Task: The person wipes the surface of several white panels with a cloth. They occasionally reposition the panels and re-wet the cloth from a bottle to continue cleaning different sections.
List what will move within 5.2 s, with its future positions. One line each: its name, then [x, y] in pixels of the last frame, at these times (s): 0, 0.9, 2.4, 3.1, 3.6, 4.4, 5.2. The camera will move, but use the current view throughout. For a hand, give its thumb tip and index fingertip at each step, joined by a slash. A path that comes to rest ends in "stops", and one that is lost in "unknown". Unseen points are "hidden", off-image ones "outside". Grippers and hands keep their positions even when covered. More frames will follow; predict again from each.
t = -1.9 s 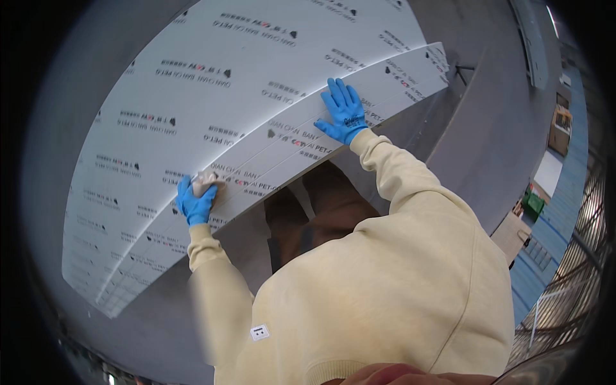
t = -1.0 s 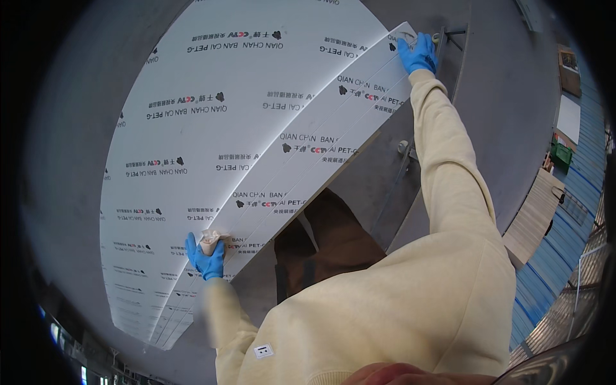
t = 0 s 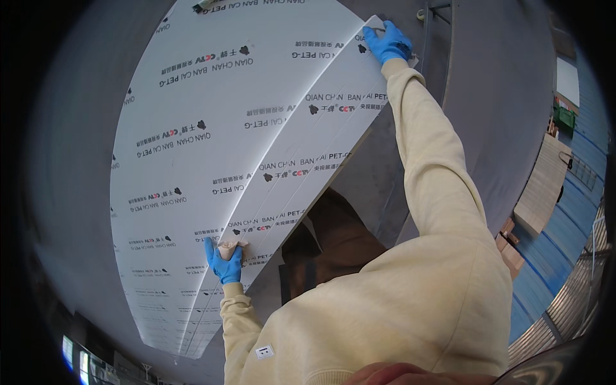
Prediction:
crumpled beige cloth: [230, 248] [224, 245] [295, 223] [285, 120] [279, 145] [356, 40] [352, 37]
left hand: [237, 247]/[223, 242] [234, 244]/[210, 236] [241, 287]/[226, 274] [238, 225]/[214, 226] [236, 232]/[217, 229] [233, 235]/[215, 232] [252, 178]/[229, 175]
right hand: [364, 30]/[385, 24] [385, 53]/[407, 47] [293, 251]/[296, 236] [276, 141]/[277, 134] [278, 161]/[271, 153] [337, 54]/[341, 47] [351, 47]/[351, 33]

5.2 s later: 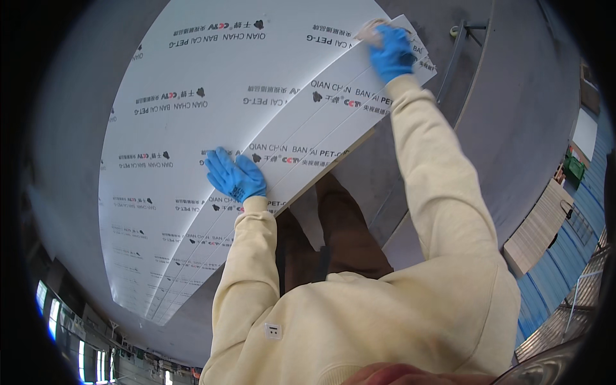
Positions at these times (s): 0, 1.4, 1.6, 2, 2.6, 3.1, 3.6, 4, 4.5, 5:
crumpled beige cloth: [372, 33] [332, 93] [332, 93] [332, 93] [335, 87] [414, 19] [455, 47] [329, 119] [446, 39] [397, 75]
right hand: [368, 41]/[371, 27] [385, 29]/[391, 27] [389, 27]/[394, 26] [434, 37]/[437, 39] [317, 107]/[312, 94] [417, 25]/[412, 20] [440, 40]/[435, 34] [330, 134]/[320, 122] [450, 39]/[450, 31] [390, 87]/[384, 76]

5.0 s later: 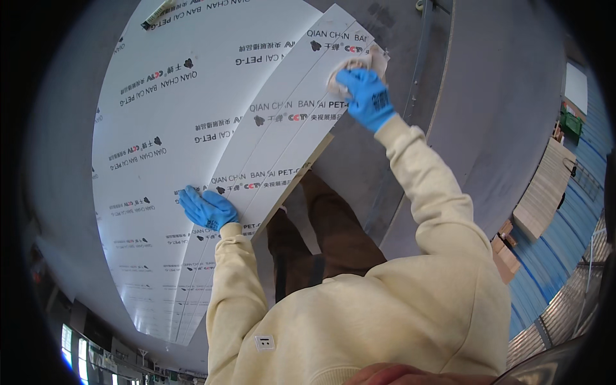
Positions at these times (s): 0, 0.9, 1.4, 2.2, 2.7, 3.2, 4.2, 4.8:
crumpled beige cloth: [356, 69] [386, 38] [325, 83] stops
right hand: [346, 87]/[337, 77] [388, 45]/[385, 38] [356, 74]/[368, 56] [406, 68]/[407, 62] [363, 38]/[368, 27] [364, 28]/[368, 20] [409, 57]/[419, 43] [417, 63]/[419, 71]

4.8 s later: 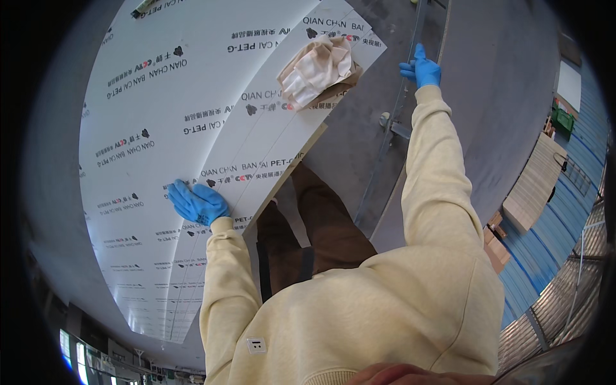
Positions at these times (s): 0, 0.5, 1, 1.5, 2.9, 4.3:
crumpled beige cloth: [320, 72] [309, 66] [309, 82] [296, 108] [296, 108] [360, 34]
right hand: [411, 53]/[412, 61] [309, 88]/[312, 61] [314, 103]/[316, 83] [372, 37]/[378, 25] [370, 35]/[370, 30] [341, 52]/[352, 33]

